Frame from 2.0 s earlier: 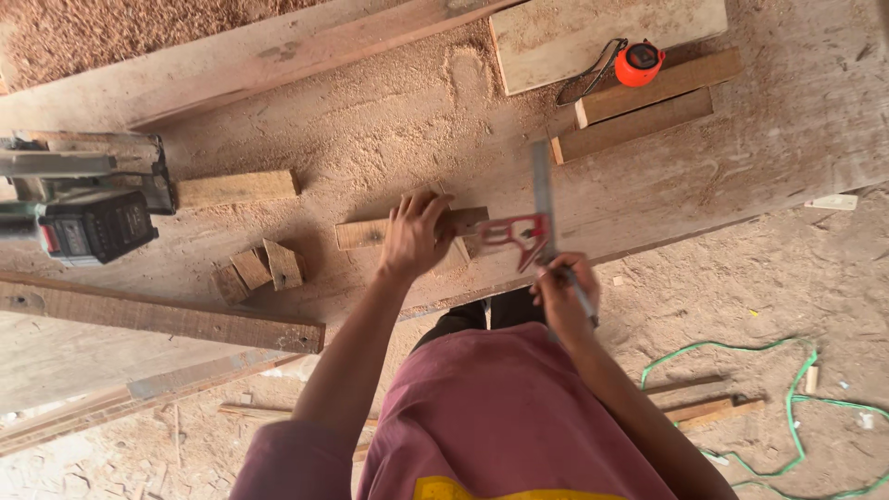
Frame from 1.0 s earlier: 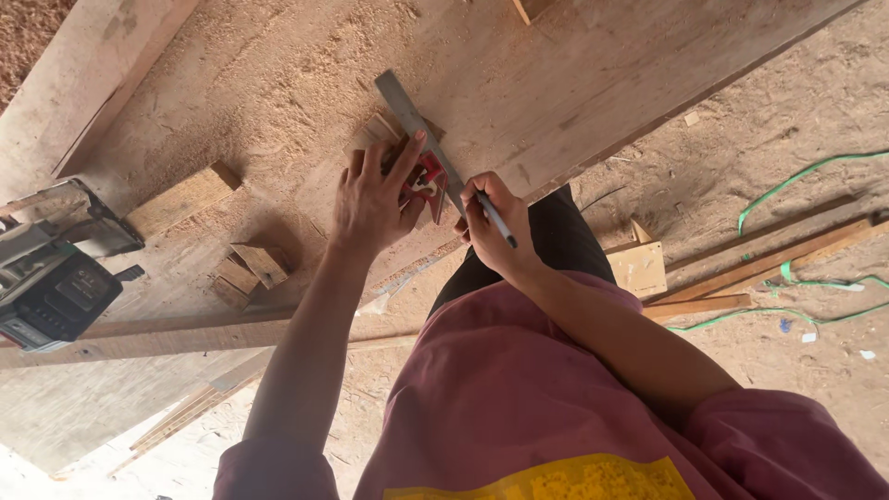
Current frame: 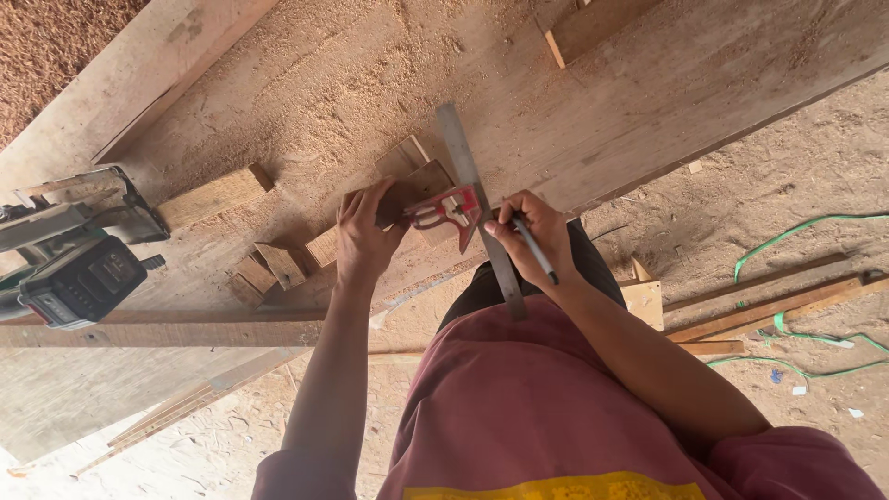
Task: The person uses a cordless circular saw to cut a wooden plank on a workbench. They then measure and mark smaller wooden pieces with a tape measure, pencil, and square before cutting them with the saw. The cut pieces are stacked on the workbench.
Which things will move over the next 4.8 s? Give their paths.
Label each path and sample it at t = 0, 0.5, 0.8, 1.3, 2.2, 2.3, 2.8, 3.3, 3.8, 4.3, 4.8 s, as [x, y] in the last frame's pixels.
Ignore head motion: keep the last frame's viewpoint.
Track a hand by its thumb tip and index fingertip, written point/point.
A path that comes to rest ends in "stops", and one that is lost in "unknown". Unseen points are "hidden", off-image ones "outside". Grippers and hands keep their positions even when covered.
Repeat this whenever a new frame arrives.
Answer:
combination square with red head: [468, 210] [448, 219] [449, 222] [454, 222] [440, 215] [439, 216] [436, 223] [434, 227] [434, 226] [444, 222] [458, 220]
grey marking pen: [535, 250] [500, 256] [502, 248] [493, 236] [429, 219] [424, 221] [450, 219] [461, 265] [483, 242] [476, 204] [500, 204]
left hand: [413, 220]/[391, 174] [436, 238]/[402, 173] [445, 245]/[428, 179] [433, 249]/[432, 179] [428, 241]/[422, 179] [427, 242]/[421, 182] [422, 250]/[416, 182] [415, 249]/[409, 178] [418, 250]/[410, 178] [423, 250]/[418, 178] [439, 238]/[431, 187]
right hand: [487, 224]/[503, 221] [468, 231]/[477, 228] [473, 223]/[478, 221] [465, 217]/[474, 213] [442, 218]/[459, 188] [439, 219]/[453, 192] [466, 222]/[469, 204] [446, 243]/[462, 228] [457, 211]/[458, 192] [439, 190]/[450, 167] [448, 195]/[458, 179]

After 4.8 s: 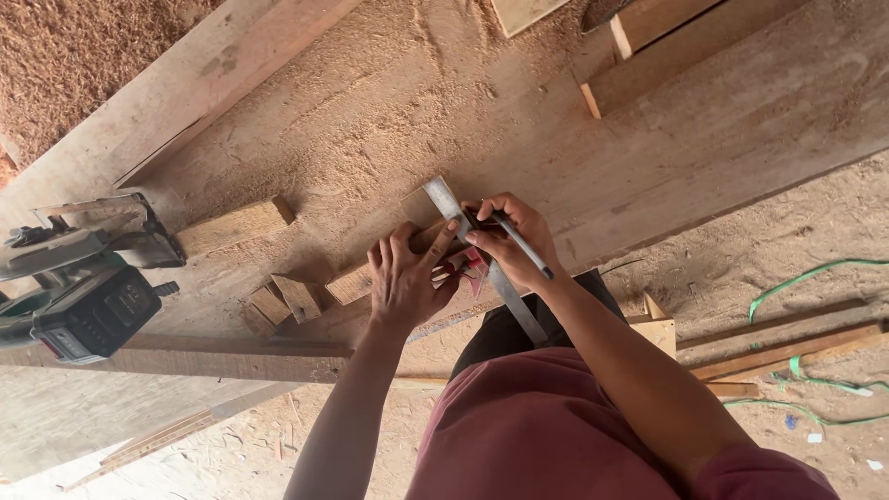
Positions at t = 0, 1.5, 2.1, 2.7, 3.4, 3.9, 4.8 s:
combination square with red head: [479, 260] [716, 38] [720, 37] [736, 35] [725, 28] [621, 123] [500, 240]
grey marking pen: [524, 246] [806, 58] [737, 133] [691, 173] [749, 114] [683, 192] [555, 298]
short dark brown wood strip: [400, 256] [420, 239] [429, 235] [433, 228] [430, 233] [428, 229] [431, 245]
left hand: [458, 275]/[454, 226] [433, 209]/[434, 201] [480, 225]/[444, 189] [487, 216]/[451, 180] [488, 216]/[450, 171] [478, 219]/[441, 182] [484, 260]/[478, 196]
right hand: [471, 235]/[482, 219] [748, 38]/[767, 15] [726, 86]/[750, 45] [668, 133]/[676, 99] [760, 79]/[782, 50] [655, 165]/[683, 154] [538, 272]/[543, 269]

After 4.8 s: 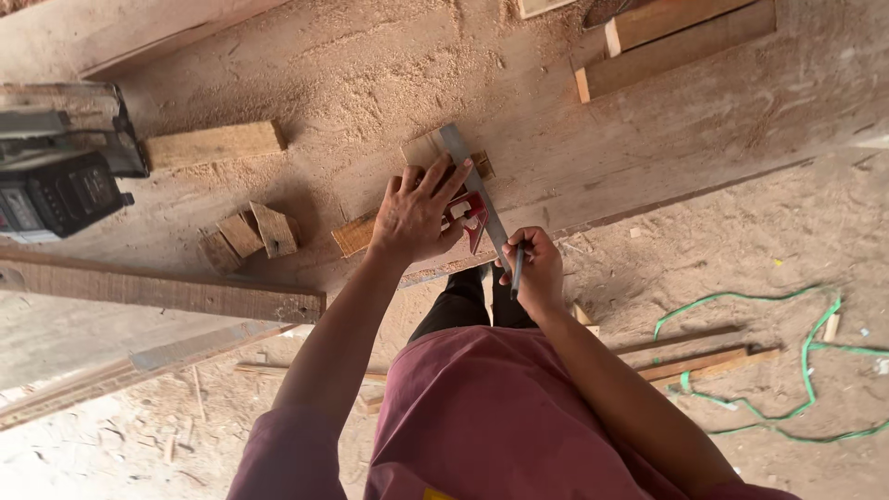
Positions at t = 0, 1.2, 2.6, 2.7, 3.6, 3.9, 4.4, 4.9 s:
grey marking pen: [517, 269] [480, 269] [489, 269] [490, 270] [529, 154] [526, 161] [535, 213] [540, 244]
short dark brown wood strip: [413, 204] [439, 196] [439, 192] [438, 193] [433, 191] [434, 192] [436, 191] [431, 199]
right hand: [504, 245]/[509, 243] [482, 245]/[499, 235] [486, 238]/[502, 235] [483, 241]/[499, 238] [482, 154]/[485, 157] [478, 160]/[482, 161] [495, 209]/[498, 211] [497, 220]/[518, 215]

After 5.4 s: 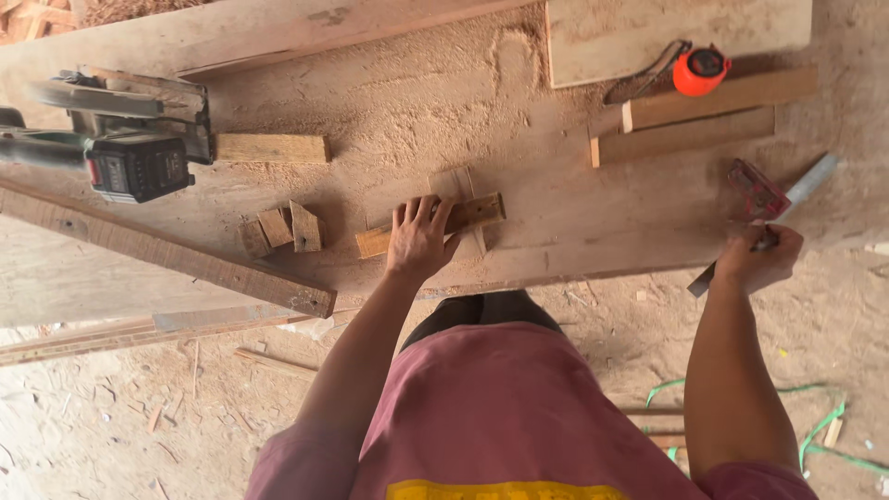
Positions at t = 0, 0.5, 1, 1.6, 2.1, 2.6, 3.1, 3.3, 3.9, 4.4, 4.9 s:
grey marking pen: [763, 243] [736, 217] [727, 220] [727, 220] [727, 220] [727, 220] [727, 220] [727, 220] hidden hidden hidden
short dark brown wood strip: [431, 226] [415, 227] [379, 237] [213, 316] [213, 316] [359, 252] [383, 245] [393, 242] [364, 246] [391, 230] [391, 230]
teal cordless circular saw: [114, 136] [114, 136] [114, 136] [99, 137] [150, 186] [445, 284] [442, 274] [471, 284] [497, 297] [520, 301] [519, 306]
left hand: [460, 238]/[451, 197] [452, 237]/[441, 204] [455, 227]/[444, 182] [329, 389]/[330, 399] [328, 358]/[327, 374] [435, 247]/[421, 193] [417, 245]/[416, 209] [432, 242]/[429, 208] [466, 238]/[451, 206] [463, 223]/[469, 198] [470, 239]/[454, 194]
right hand: [766, 212]/[776, 218] [742, 204]/[821, 180] [467, 239]/[493, 196] [101, 159]/[113, 105] [120, 158]/[166, 155] [412, 349]/[435, 335] [410, 350]/[429, 339] [469, 348]/[466, 337] [497, 334]/[513, 326] [514, 347]/[526, 342] [504, 344]/[522, 345]

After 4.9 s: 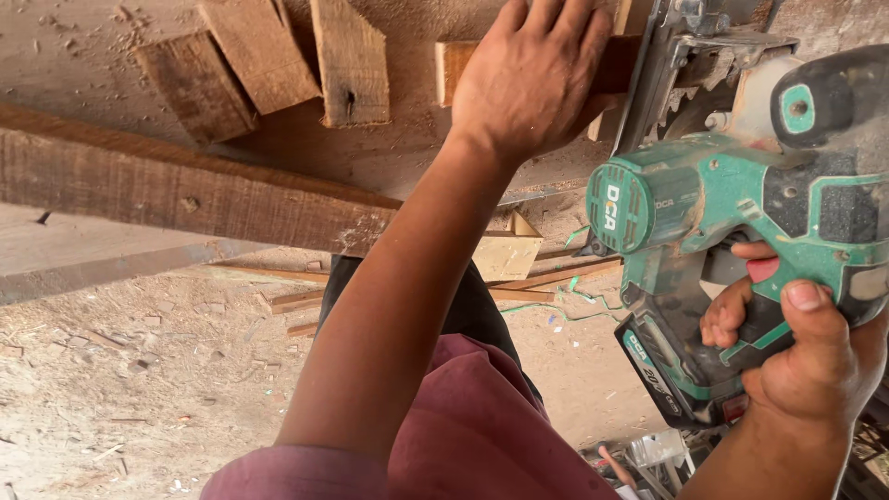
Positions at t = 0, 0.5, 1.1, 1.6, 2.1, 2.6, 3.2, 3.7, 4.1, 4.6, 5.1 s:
short dark brown wood strip: [569, 69] [572, 68] [565, 67] [569, 68] [570, 67] [568, 67] [577, 58] [576, 52] [578, 45] [581, 29] [582, 24]
teal cordless circular saw: [743, 215] [727, 208] [731, 216] [724, 220] [723, 218] [727, 212] [738, 201] [751, 190] [756, 186] [764, 165] [772, 155]
left hand: [612, 90]/outside [604, 92]/outside [612, 97]/[597, 1] [607, 92]/outside [603, 95]/outside [608, 96]/[589, 1] [607, 105]/[577, 38] [603, 107]/[577, 48] [604, 109]/[580, 46] [576, 89]/[575, 62] [577, 91]/[578, 63]
right hand: [793, 290]/[752, 273] [782, 289]/[748, 277] [771, 296]/[741, 298] [768, 297]/[737, 300] [773, 298]/[740, 303] [785, 289]/[751, 298] [799, 280]/[761, 288] [815, 267]/[773, 279] [821, 265]/[782, 274] [831, 242]/[788, 247] [843, 233]/[800, 243]

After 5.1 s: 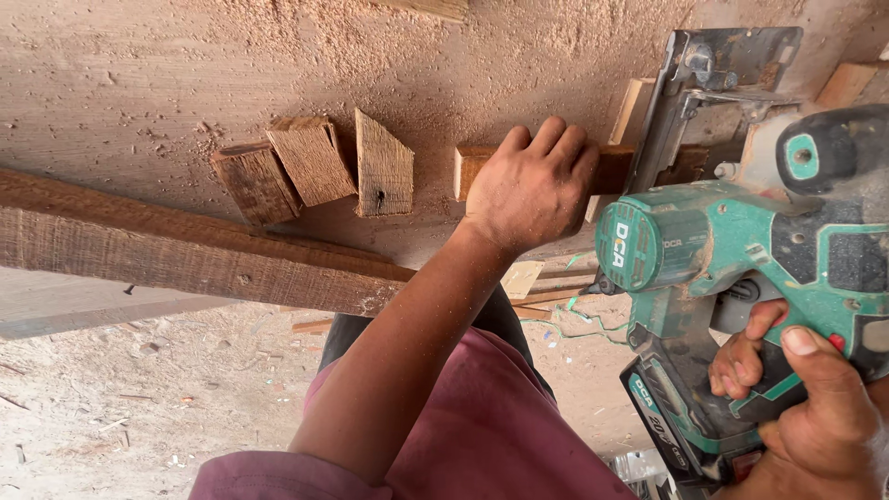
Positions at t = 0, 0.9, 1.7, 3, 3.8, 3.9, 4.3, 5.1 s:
short dark brown wood strip: [576, 169] [553, 155] hidden [535, 106] [609, 122] [626, 114] [669, 162] [645, 190]
teal cordless circular saw: [747, 250] [798, 208] [704, 238] [249, 72] [258, 79] [267, 93] [246, 69] [233, 68]
left hand: [578, 179]/[582, 154] [571, 159]/[565, 138] [589, 349]/[585, 266] outside outside outside [12, 46]/outside [619, 155]/[591, 137]
right hand: [794, 337]/[761, 335] [837, 278]/[803, 261] [610, 362]/[675, 256] [570, 134]/[595, 68] [631, 167]/[661, 116] [650, 174]/[644, 135] [687, 206]/[638, 191] [655, 236]/[709, 193]

